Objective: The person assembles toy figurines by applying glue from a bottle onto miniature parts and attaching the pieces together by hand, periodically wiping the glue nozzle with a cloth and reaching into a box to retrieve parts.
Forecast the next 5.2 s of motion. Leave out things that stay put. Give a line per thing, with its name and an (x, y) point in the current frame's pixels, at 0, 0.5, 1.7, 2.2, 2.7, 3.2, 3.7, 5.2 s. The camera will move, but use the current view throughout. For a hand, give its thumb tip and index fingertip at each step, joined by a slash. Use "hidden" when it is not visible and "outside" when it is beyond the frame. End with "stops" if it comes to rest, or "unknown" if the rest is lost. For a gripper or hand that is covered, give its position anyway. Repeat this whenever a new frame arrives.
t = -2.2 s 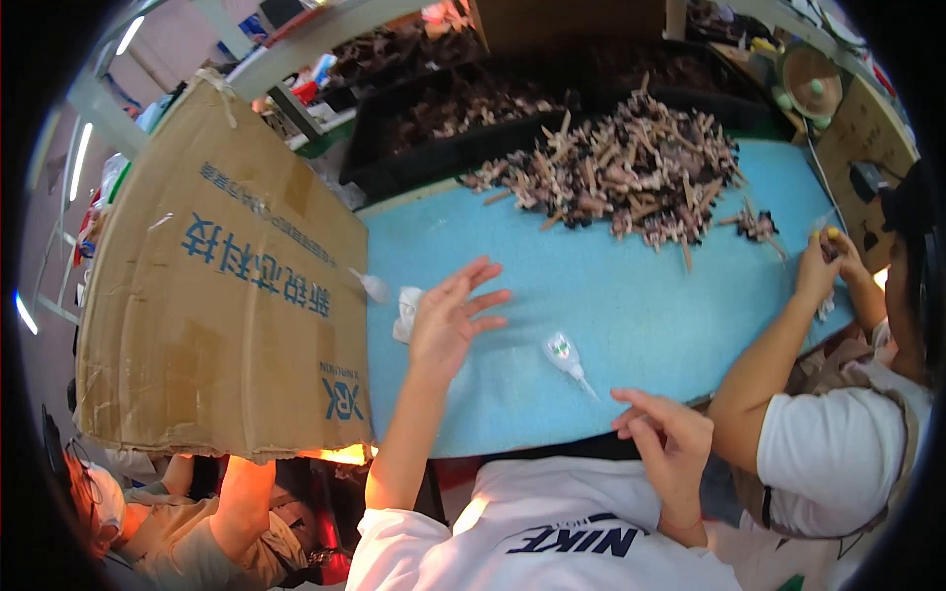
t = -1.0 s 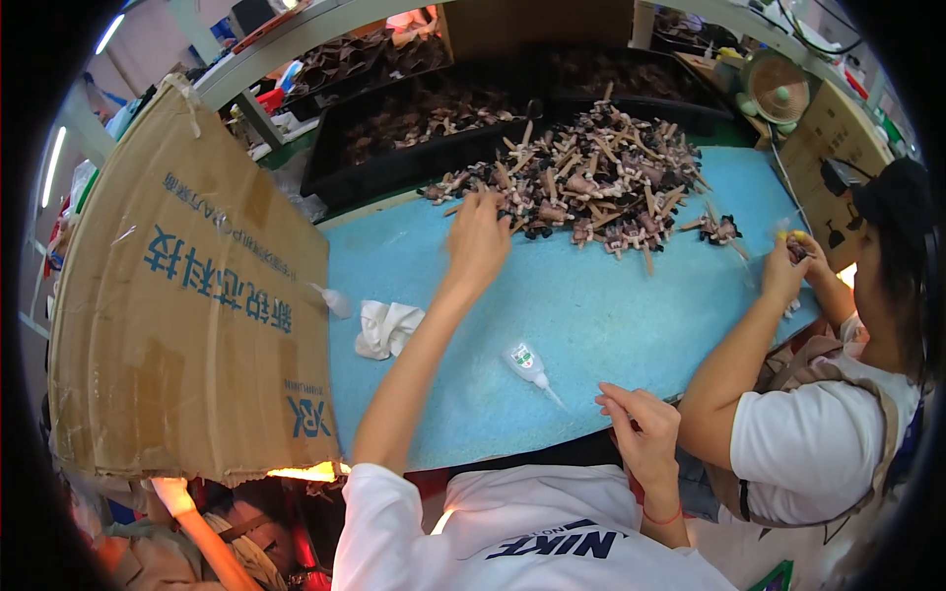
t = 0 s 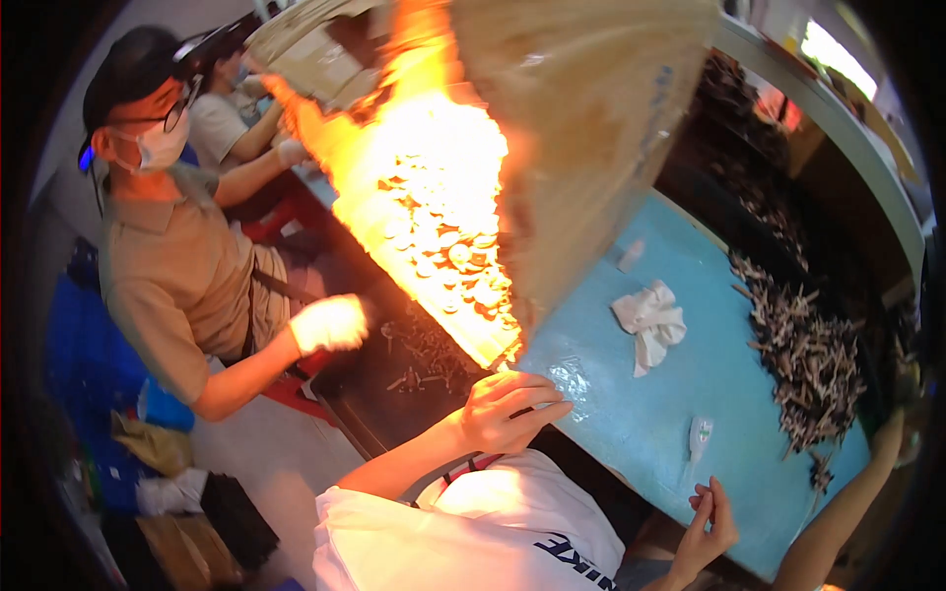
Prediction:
white glue bottle with green label: (699, 437) (699, 437) (699, 437) (699, 437) (699, 437) (699, 437) (699, 437) (722, 444)
left hand: (539, 412)/(564, 405) (490, 253)/(490, 247) (546, 216)/(546, 209) (549, 196)/(548, 190) (468, 258)/(460, 253) (654, 409)/(665, 401) (637, 406)/(650, 399) (728, 444)/(734, 444)
right hand: (712, 496)/(714, 481) (709, 480)/(715, 464) (695, 476)/(698, 460) (692, 477)/(694, 461) (686, 483)/(689, 466) (684, 512)/(696, 496) (693, 512)/(706, 498) (718, 476)/(735, 455)

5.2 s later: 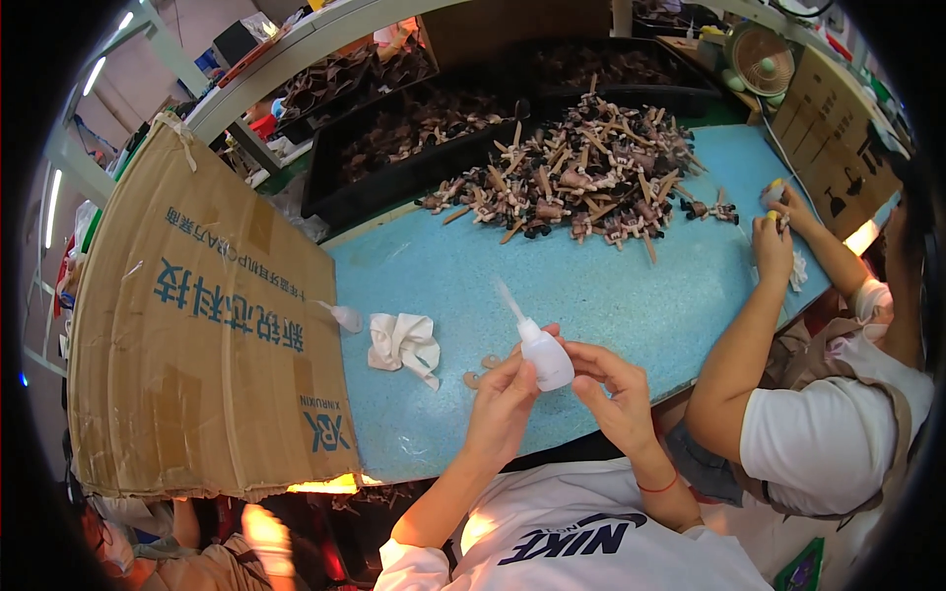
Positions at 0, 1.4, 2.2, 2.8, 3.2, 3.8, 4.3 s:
white glue bottle with green label: (544, 356) (614, 348) (644, 357) (635, 368) (637, 367) (654, 358) (651, 355)
brown toy figurine with sword: hidden hidden hidden hidden (522, 234) (509, 266) (510, 347)
left hand: (526, 368)/(554, 343) (578, 358)/(592, 331) (484, 204)/(492, 180) (501, 222)/(498, 198) (516, 243)/(510, 230) (500, 267)/(500, 265) (495, 360)/(503, 345)
right hand: (567, 385)/(565, 350) (613, 368)/(601, 350) (643, 371)/(637, 354) (631, 385)/(628, 365) (639, 381)/(631, 361) (657, 371)/(657, 341) (661, 375)/(655, 333)

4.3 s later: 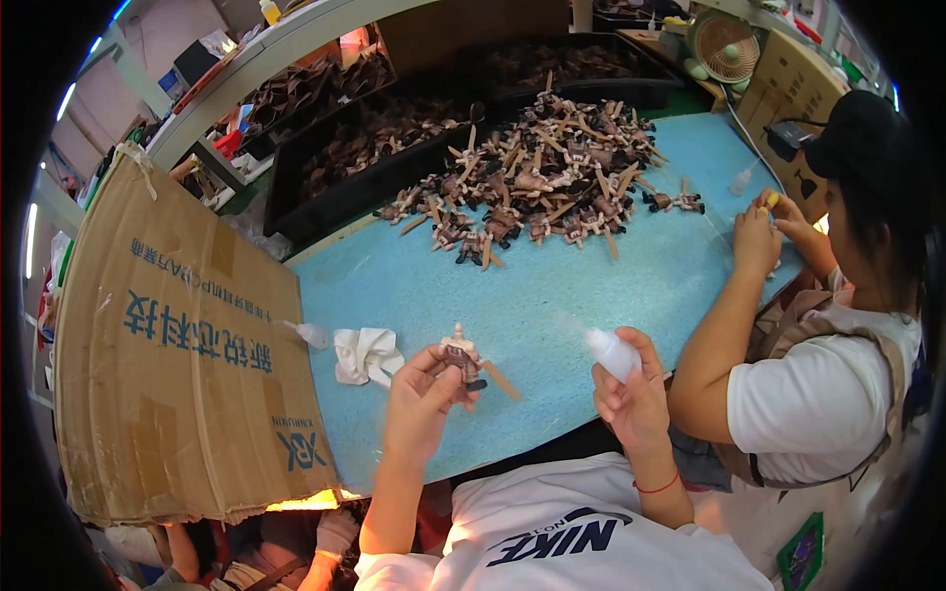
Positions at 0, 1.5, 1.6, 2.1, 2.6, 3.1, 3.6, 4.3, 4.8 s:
white glue bottle with green label: (615, 355) (597, 375) (597, 374) (576, 374) (538, 377) (497, 374) (514, 383) (546, 397) (540, 395)
crumpled white cloth: (368, 358) (368, 358) (368, 358) (366, 359) (388, 370) (417, 390) (444, 403) (438, 396) (448, 414)
brown toy figurine with sword: (461, 361) (518, 374) (522, 358) stops
left hand: (454, 372)/(462, 355) (529, 384)/(522, 366) (521, 378)/(514, 363) (357, 350)/(351, 331) (364, 349)/(359, 353) (377, 377)/(388, 374) (418, 404)/(418, 397) (399, 416)/(394, 401) (396, 413)/(402, 412)
right hand: (625, 375)/(617, 333) (635, 386)/(603, 352) (628, 389)/(603, 350) (603, 391)/(585, 351) (560, 395)/(543, 360) (503, 392)/(497, 361) (513, 397)/(511, 371) (571, 399)/(553, 382) (566, 393)/(544, 380)

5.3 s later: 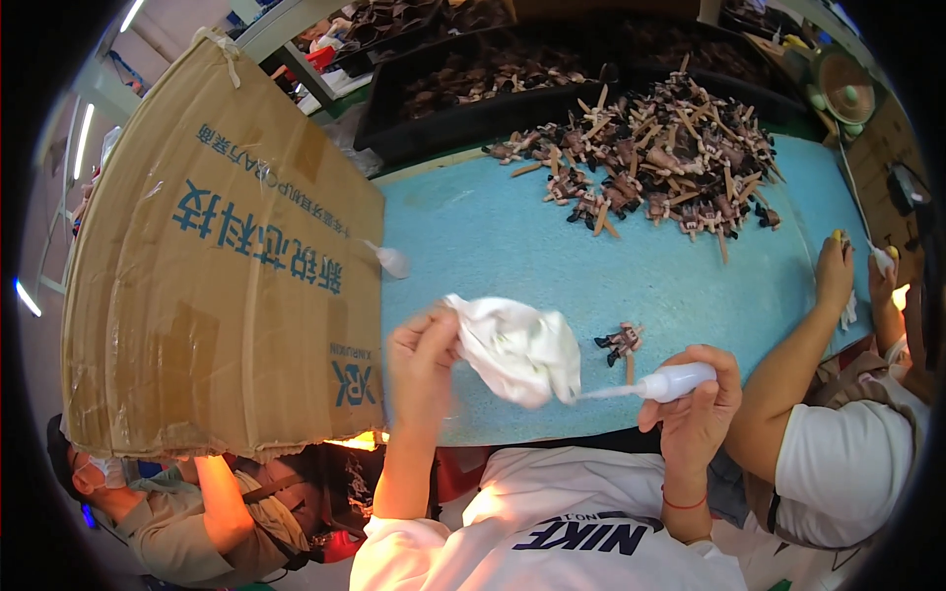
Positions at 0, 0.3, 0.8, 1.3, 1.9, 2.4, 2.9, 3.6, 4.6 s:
white glue bottle with green label: (676, 383) (671, 371) (687, 374) (725, 378) (744, 394) (722, 462) (701, 458) stops
crumpled white cloth: (519, 350) (416, 264) (414, 279) stops
brown toy figurine with sword: (622, 341) (622, 341) (622, 341) (624, 337) (603, 380) (587, 411) (581, 409) (583, 410) (579, 417)
left hand: (448, 323)/(458, 332) (419, 289)/(414, 276) (466, 337)/(464, 334) (615, 344)/(608, 325) (597, 392)/(592, 373) (587, 422)/(574, 405) (581, 423)/(568, 408) stops
right hand: (711, 387)/(688, 351) (690, 371)/(680, 343) (708, 373)/(690, 359) (746, 382)/(729, 363) (757, 400)/(740, 379) (704, 487)/(730, 441) (681, 476)/(713, 429) (668, 483)/(704, 437) (673, 477)/(708, 435)

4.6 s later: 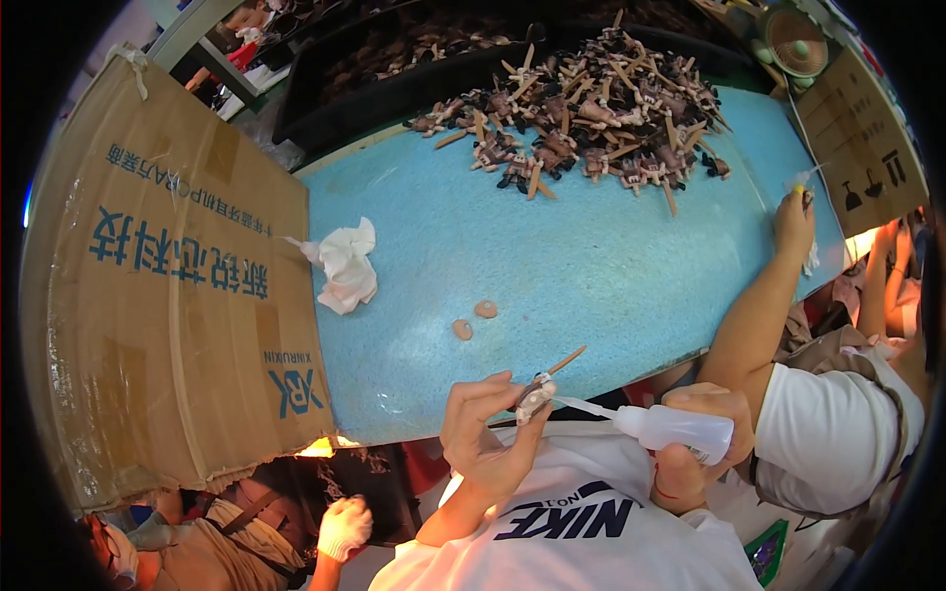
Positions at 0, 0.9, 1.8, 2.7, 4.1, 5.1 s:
white glue bottle with green label: (676, 430) (675, 443) (659, 452) (657, 446) (634, 310) (488, 249)
brown toy figurine with sword: (534, 397) (530, 399) (530, 399) (530, 399) (449, 382) (377, 391)
left hand: (545, 405)/(519, 392) (542, 407)/(514, 394) (541, 411)/(518, 397) (543, 414)/(516, 400) (462, 398)/(442, 385) (404, 394)/(386, 382)
right hand: (649, 451)/(682, 403) (639, 475)/(682, 419) (640, 483)/(665, 427) (632, 474)/(668, 419) (627, 329)/(625, 302) (527, 279)/(533, 255)

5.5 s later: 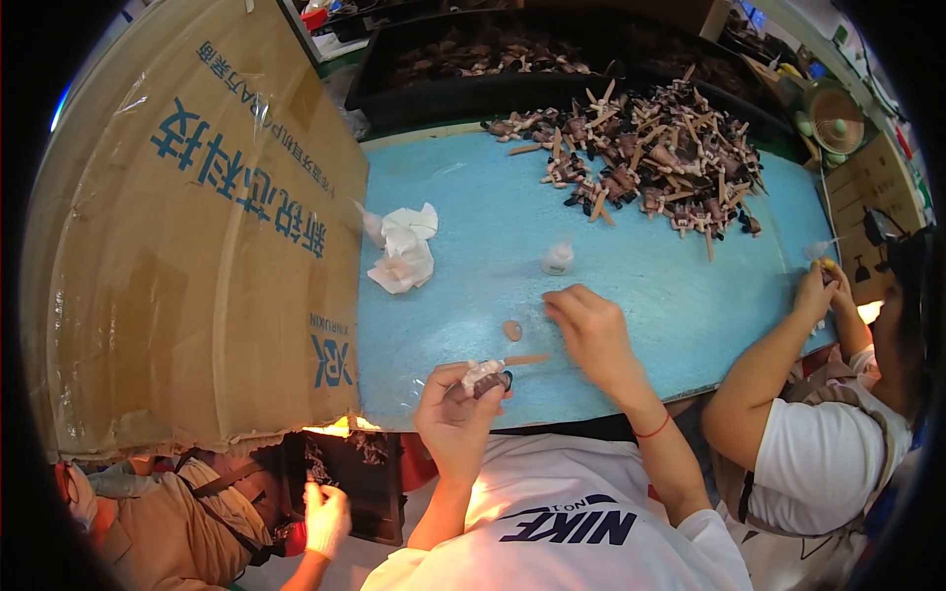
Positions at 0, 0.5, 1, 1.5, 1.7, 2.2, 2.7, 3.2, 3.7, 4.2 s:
brown toy figurine with sword: (485, 378) (529, 383) (537, 384) (540, 383) (543, 384) (551, 385) (572, 400) (580, 405) stops
small tan oval piece: (552, 343) (580, 397) (566, 398) (564, 396) (565, 395) (565, 402) (585, 417) (594, 421) hidden hidden
left hand: (493, 390)/(470, 372) (525, 391)/(515, 387) (532, 394)/(524, 388) (529, 391)/(528, 388) (530, 390)/(532, 388) (533, 397)/(537, 360) (558, 425)/(566, 377) (564, 433)/(572, 382) (569, 440)/(583, 389) (571, 434)/(584, 386)
right hand: (547, 320)/(545, 304) (594, 403)/(579, 381) (579, 403)/(578, 384) (577, 398)/(579, 388) (575, 397)/(578, 386) (571, 406)/(578, 396) (592, 419)/(596, 412) (600, 422)/(604, 417) (607, 429)/(610, 404) (594, 429)/(602, 375)

